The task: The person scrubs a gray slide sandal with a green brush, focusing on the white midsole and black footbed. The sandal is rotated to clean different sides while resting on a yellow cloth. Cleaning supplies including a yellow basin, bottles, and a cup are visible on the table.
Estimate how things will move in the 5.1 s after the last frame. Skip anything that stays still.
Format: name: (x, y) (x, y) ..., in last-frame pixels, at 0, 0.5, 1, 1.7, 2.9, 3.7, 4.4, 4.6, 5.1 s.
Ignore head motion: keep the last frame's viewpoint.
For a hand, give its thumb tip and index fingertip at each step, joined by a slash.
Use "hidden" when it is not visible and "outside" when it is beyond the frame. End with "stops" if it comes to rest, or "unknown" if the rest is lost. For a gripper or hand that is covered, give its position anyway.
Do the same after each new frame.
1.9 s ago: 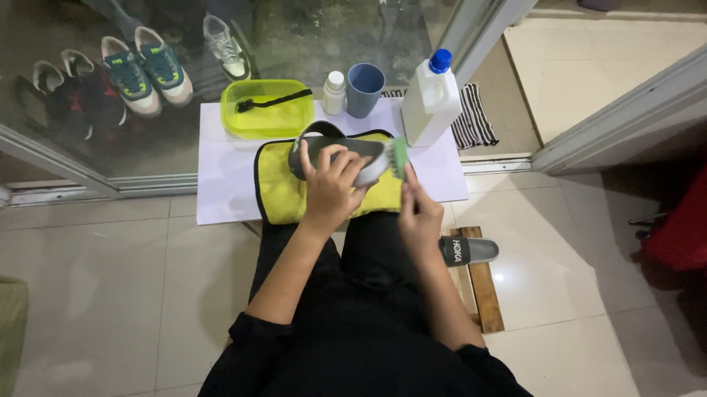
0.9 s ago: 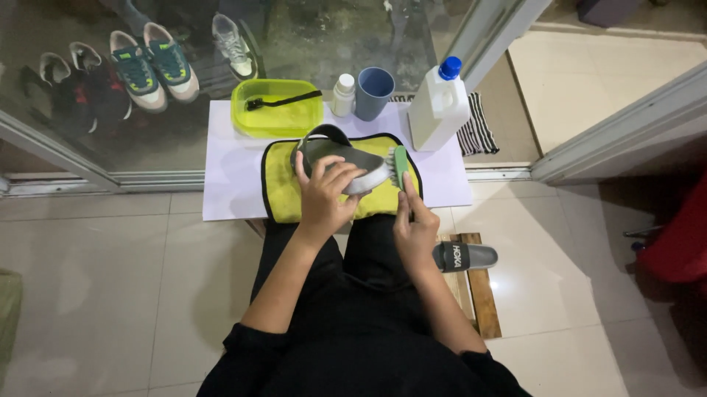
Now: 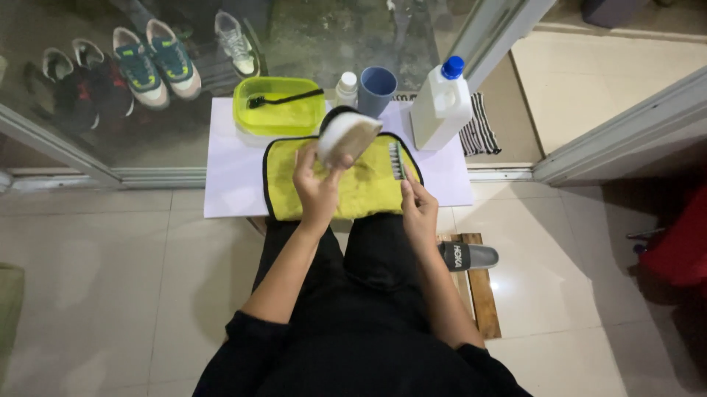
gray slide sandal with white midsole: (348, 136) (343, 154) (356, 161) (356, 167) (356, 161) (354, 160) (353, 160) (337, 163) (344, 160)
green scrub brush: (399, 162) (365, 172) (362, 177) (388, 165) (405, 154) (404, 151) (411, 155) (396, 172) (385, 179)
left hand: (349, 156)/(335, 150) (334, 189)/(313, 177) (340, 203)/(327, 189) (341, 205)/(330, 191) (335, 202)/(322, 186) (326, 201)/(315, 184) (336, 201)/(327, 183) (357, 200)/(363, 189) (362, 213)/(364, 208)
right hand: (404, 182)/(400, 171) (373, 197)/(371, 176) (373, 206)/(372, 196) (393, 190)/(392, 171) (408, 175)/(407, 158) (405, 171)/(407, 153) (415, 174)/(415, 160) (401, 186)/(402, 172) (390, 191)/(390, 178)

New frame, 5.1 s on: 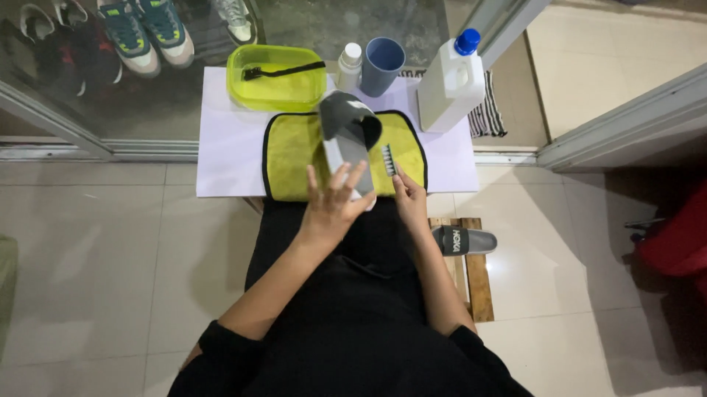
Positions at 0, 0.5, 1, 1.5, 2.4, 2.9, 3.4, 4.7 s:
gray slide sandal with white midsole: (349, 141) (342, 136) (340, 143) (336, 147) (339, 145) (340, 144) (337, 139) (365, 151)
green scrub brush: (390, 162) (377, 170) (329, 142) (294, 182) (303, 178) (306, 175) (302, 169) (328, 174)
left hand: (365, 199)/(368, 194) (314, 195)/(314, 194) (304, 196)/(301, 197) (301, 193)/(284, 185) (301, 190)/(285, 183) (301, 189)/(286, 181) (302, 185)/(282, 183) (319, 186)/(305, 174)
right hand: (395, 176)/(396, 162) (382, 185)/(381, 168) (343, 165)/(336, 145) (316, 203)/(309, 195) (317, 207)/(312, 194) (323, 204)/(319, 191) (319, 198)/(309, 175) (338, 203)/(334, 196)

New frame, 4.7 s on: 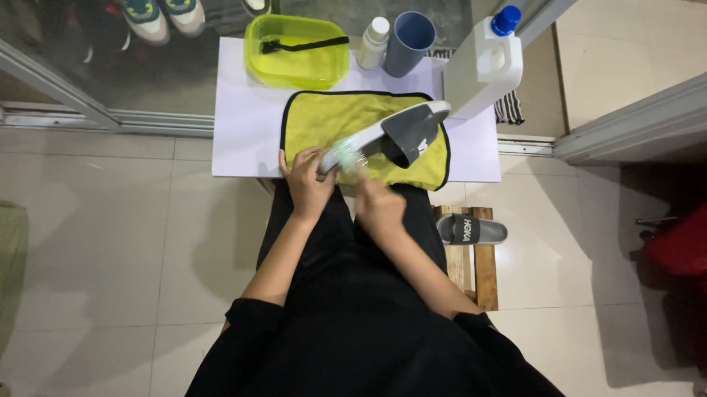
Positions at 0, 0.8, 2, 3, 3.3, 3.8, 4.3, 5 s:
gray slide sandal with white midsole: (389, 133) (393, 138) (391, 132) (389, 135) (389, 130) (362, 133) (357, 129) (376, 129)
green scrub brush: (350, 157) (388, 133) (377, 138) (399, 122) (383, 127) (322, 57) (322, 60) (460, 96)
left hand: (338, 168)/(326, 155) (335, 171)/(329, 156) (336, 165)/(326, 155) (335, 169)/(329, 151) (336, 163)/(323, 152) (310, 156)/(301, 145) (309, 153)/(300, 137) (326, 147)/(317, 126)
right hand: (359, 187)/(355, 179) (390, 163)/(390, 139) (381, 168)/(378, 142) (399, 157)/(399, 143) (382, 161)/(382, 138) (337, 69)/(332, 60) (334, 64)/(338, 65) (462, 122)/(467, 105)

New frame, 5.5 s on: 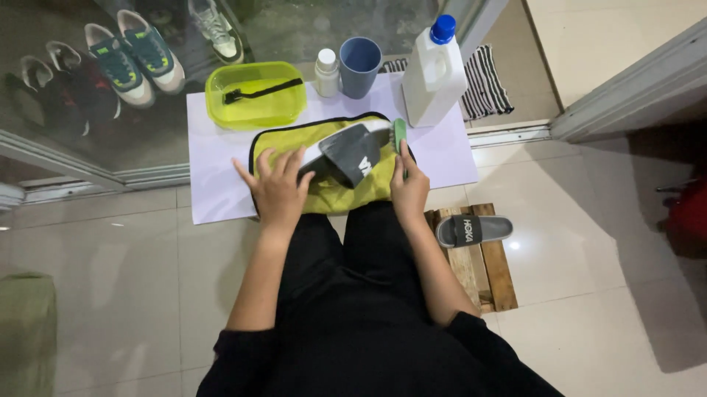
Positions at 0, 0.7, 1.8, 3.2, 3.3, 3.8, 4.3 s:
gray slide sandal with white midsole: (342, 156) (346, 156) (347, 160) (326, 170) stops
green scrub brush: (400, 137) (389, 124) (379, 129) (346, 143) (351, 141) (373, 140) (358, 144)
left hand: (310, 175)/(303, 150) (317, 174)/(313, 156) (319, 176)/(316, 158) (337, 174)/(324, 142) (343, 159)/(327, 136) (344, 158)/(331, 145) (343, 159)/(329, 147)
right hand: (398, 162)/(401, 143) (393, 153)/(392, 126) (386, 159)/(382, 137) (356, 171)/(351, 147) (361, 171)/(357, 145) (372, 160)/(370, 148) (361, 172)/(362, 159)

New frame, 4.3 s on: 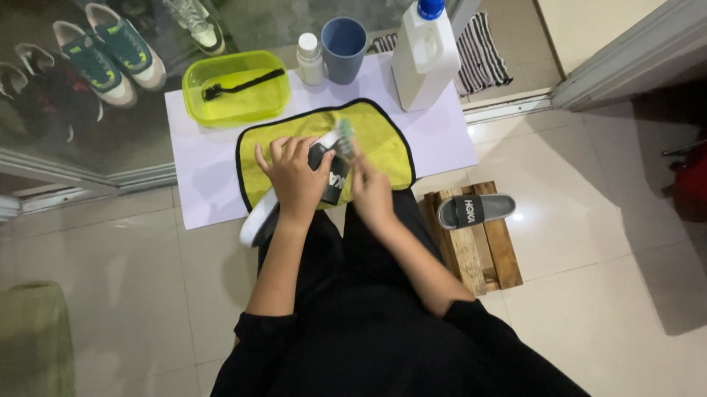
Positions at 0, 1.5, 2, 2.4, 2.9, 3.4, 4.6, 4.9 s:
gray slide sandal with white midsole: (317, 171) (312, 169) (312, 171) (309, 171) (310, 172) (311, 175) (317, 143) (317, 146)
green scrub brush: (346, 138) (343, 137) (347, 137) (333, 140) (340, 137) (345, 131) (319, 156) (311, 168)
left hand: (331, 154)/(315, 144) (319, 145)/(302, 137) (320, 147)/(303, 140) (318, 147)/(302, 139) (319, 148)/(302, 139) (318, 149)/(302, 142) (321, 156)/(302, 148) (311, 161)/(302, 151)
right hand: (352, 167)/(352, 153) (339, 164)/(343, 137) (343, 162)/(345, 141) (333, 167)/(335, 142) (334, 163)/(336, 144) (344, 153)/(344, 139) (343, 181)/(329, 164) (340, 193)/(320, 175)

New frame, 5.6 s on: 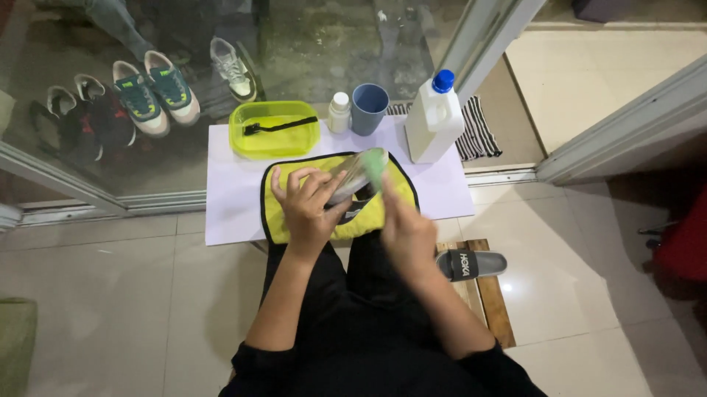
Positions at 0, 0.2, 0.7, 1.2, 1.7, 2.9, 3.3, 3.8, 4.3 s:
gray slide sandal with white midsole: (353, 179) (356, 178) (337, 188) (336, 183) (337, 201) (312, 206) (322, 206) (321, 211) (317, 215)
green scrub brush: (376, 169) (358, 190) (373, 164) (366, 164) (355, 181) (333, 214) (313, 228) (356, 191) (344, 213)
left hand: (357, 191)/(344, 175) (357, 197)/(340, 177) (338, 200)/(322, 182) (341, 185)/(328, 168) (345, 192)/(333, 182) (315, 208)/(303, 197) (324, 217)/(313, 198) (316, 213)/(314, 201) (315, 216)/(312, 209)
right hand: (386, 202)/(381, 179) (370, 222)/(364, 199) (382, 196)/(381, 167) (371, 199)/(370, 170) (371, 214)/(364, 191) (347, 253)/(339, 225) (339, 257)/(325, 241) (369, 225)/(361, 201) (363, 249)/(351, 221)

